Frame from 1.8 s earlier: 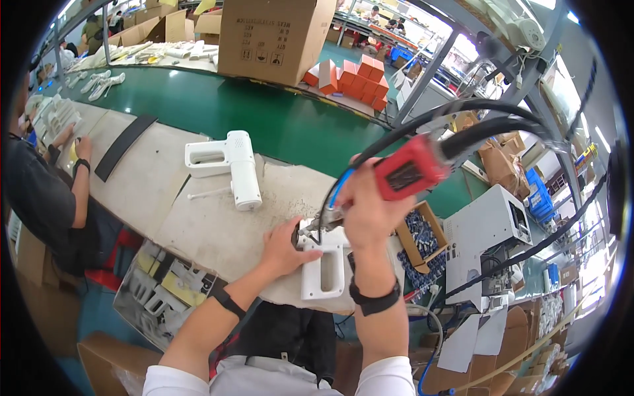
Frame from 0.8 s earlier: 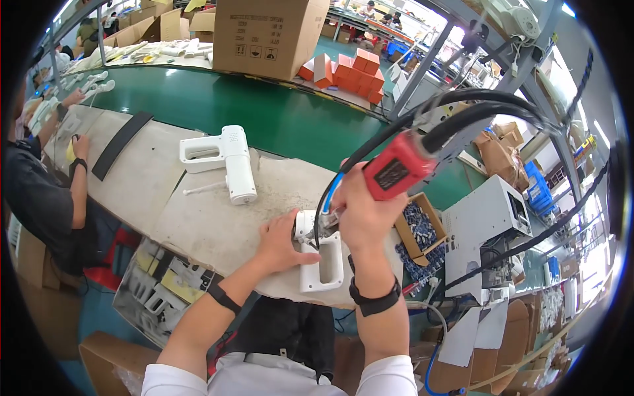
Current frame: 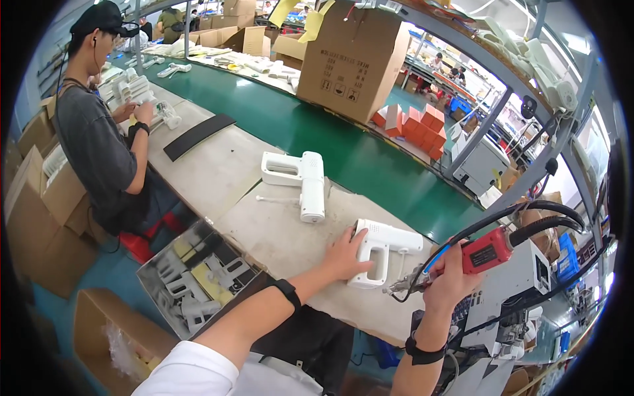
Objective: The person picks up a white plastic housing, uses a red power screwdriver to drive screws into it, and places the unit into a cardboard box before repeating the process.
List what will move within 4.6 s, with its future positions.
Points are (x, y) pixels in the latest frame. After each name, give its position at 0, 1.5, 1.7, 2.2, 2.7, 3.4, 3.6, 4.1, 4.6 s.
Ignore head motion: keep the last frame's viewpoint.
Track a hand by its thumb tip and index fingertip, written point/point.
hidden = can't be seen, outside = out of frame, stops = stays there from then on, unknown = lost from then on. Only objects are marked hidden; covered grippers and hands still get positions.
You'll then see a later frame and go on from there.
red power screwdriver: (464, 261) (446, 257) (462, 255) (411, 242) (460, 262) (433, 217) stops
white gun-shaped plastic housing: (381, 247) (378, 247) (380, 247) (367, 240) (333, 271) outside outside outside hidden
left hand: (369, 264)/(362, 229) (365, 265)/(360, 230) (365, 264)/(359, 229) (369, 263)/(361, 230) (315, 292)/(310, 258) (277, 316)/(292, 294) (283, 321)/(299, 307) (281, 318)/(295, 306) (221, 296)/(224, 294)
right hand: (458, 239)/(453, 241) (437, 236)/(436, 239) (447, 231)/(448, 232) (400, 229)/(403, 231) (480, 272)/(481, 266) outside outside unknown

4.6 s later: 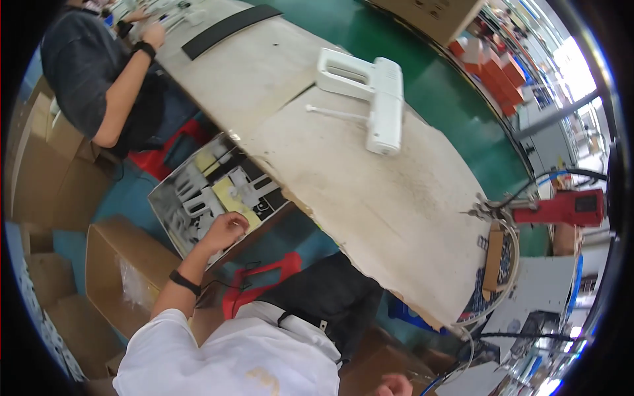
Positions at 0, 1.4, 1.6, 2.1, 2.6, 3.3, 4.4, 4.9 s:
red power screwdriver: (545, 210) (545, 210) (545, 210) (560, 256) (560, 263) (550, 266) (572, 255) (531, 216)
white gun-shaped plastic housing: hidden (188, 209) (191, 217) (393, 219) (399, 218) (398, 219) (421, 242) (427, 249)
left hand: (245, 229)/(249, 226) (174, 234)/(167, 212) (167, 236)/(164, 191) (360, 237)/(354, 191) (426, 261)/(438, 222) (430, 252)/(435, 225) (411, 258)/(416, 213) (418, 269)/(424, 217)
right hand: (384, 381)/(381, 379) (307, 234)/(315, 230) (495, 317)/(520, 321) (560, 233)/(563, 227) (557, 236)/(556, 238) (549, 235)/(552, 235) (568, 220)/(565, 223) (526, 190)/(520, 198)

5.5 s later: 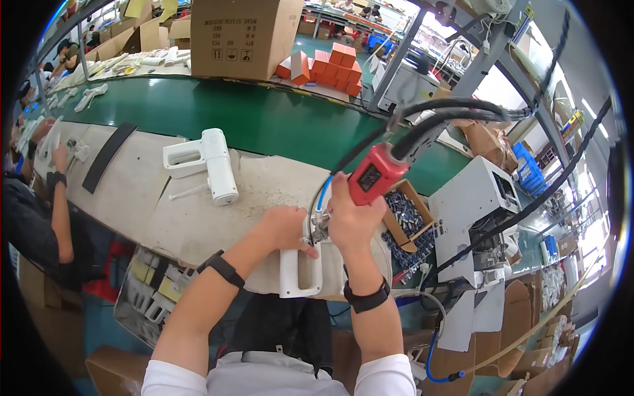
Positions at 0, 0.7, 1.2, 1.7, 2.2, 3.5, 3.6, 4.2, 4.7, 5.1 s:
red power screwdriver: (363, 188) (343, 149) (336, 161) (317, 177) (351, 180) (320, 184) (311, 183) (341, 184) (408, 209) (366, 202)
white gun-shaped plastic housing: (307, 247) (313, 245) (311, 241) (304, 242) (312, 243) (307, 243) (306, 243) (311, 240) (307, 208) (302, 209)
left hand: (314, 258)/(298, 224) (297, 253)/(279, 222) (300, 249)/(278, 217) (303, 258)/(283, 217) (295, 247)/(287, 219) (303, 257)/(287, 214) (302, 257)/(287, 215) (304, 255)/(281, 210) (297, 229)/(272, 193) (297, 229)/(272, 194)
right hand: (342, 174)/(344, 181) (312, 135)/(316, 143) (305, 144)/(309, 150) (288, 164)/(293, 171) (313, 163)/(317, 168) (289, 170)/(294, 175) (284, 170)/(290, 174) (311, 171)/(315, 177) (377, 189)/(383, 187) (341, 190)/(345, 194)

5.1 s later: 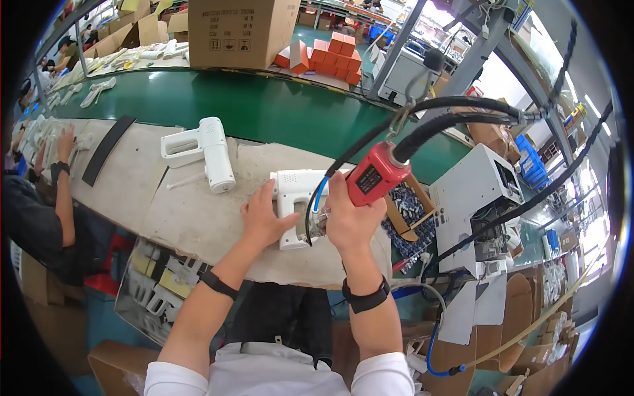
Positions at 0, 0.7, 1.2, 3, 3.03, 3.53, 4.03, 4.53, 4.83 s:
red power screwdriver: (363, 186) (342, 179) (355, 142) (322, 139) (322, 139) (356, 134) (373, 162) (392, 175) (381, 177)
white gun-shaped plastic housing: (300, 196) (294, 195) (263, 211) hidden hidden hidden hidden hidden hidden
white gun-shaped plastic housing: (208, 151) (208, 151) (208, 151) (246, 200) (255, 206) (257, 233) (250, 229) stops
left hand: (295, 216)/(270, 181) (291, 215)/(272, 182) (257, 227)/(237, 191) (260, 229)/(271, 199) (273, 237)/(282, 205) (299, 246)/(291, 221) (301, 245)/(291, 227) (302, 237)/(293, 219) (306, 240)/(293, 218)
right hand: (336, 173)/(341, 177) (297, 166)/(304, 171) (327, 159)/(348, 149) outside/(394, 384) outside/(388, 381) (327, 127)/(346, 119) (348, 143)/(348, 149) (361, 149)/(362, 155) (350, 157)/(351, 165)

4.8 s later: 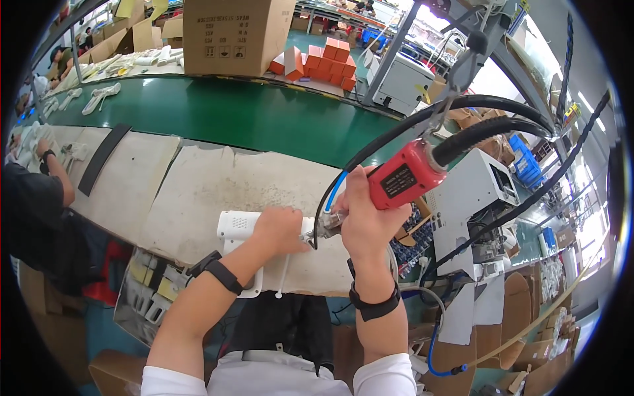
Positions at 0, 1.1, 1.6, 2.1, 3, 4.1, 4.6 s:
red power screwdriver: (384, 188) (336, 157) (374, 169) (373, 175) (319, 153) (350, 164) (364, 177)
white gun-shaped plastic housing: (256, 238) (294, 240) (300, 237) (296, 233) (303, 234) (302, 229) (303, 225)
left hand: (307, 248)/(293, 227) (299, 263)/(279, 224) (306, 251)/(290, 214) (286, 240)/(270, 213) (295, 246)/(274, 219) (298, 251)/(273, 205) (302, 248)/(275, 207)
right hand: (353, 169)/(354, 176) (310, 142)/(312, 153) (342, 150)/(344, 160) (338, 156)/(343, 163) (287, 139)/(292, 147) (319, 150)/(321, 156) (334, 160)/(334, 164)

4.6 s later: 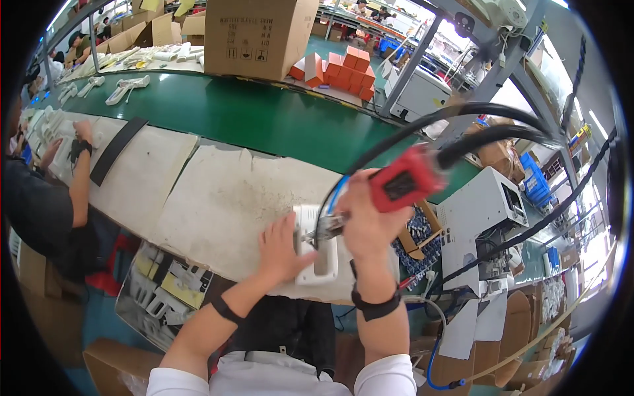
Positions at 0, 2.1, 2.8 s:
red power screwdriver: (386, 192) (416, 199) (416, 199)
white gun-shaped plastic housing: (319, 234) (230, 257) outside
left hand: (314, 255)/(290, 213) (212, 278)/(195, 236) (246, 278)/(252, 246)
right hand: (358, 173)/(357, 178) (333, 308)/(360, 281) outside

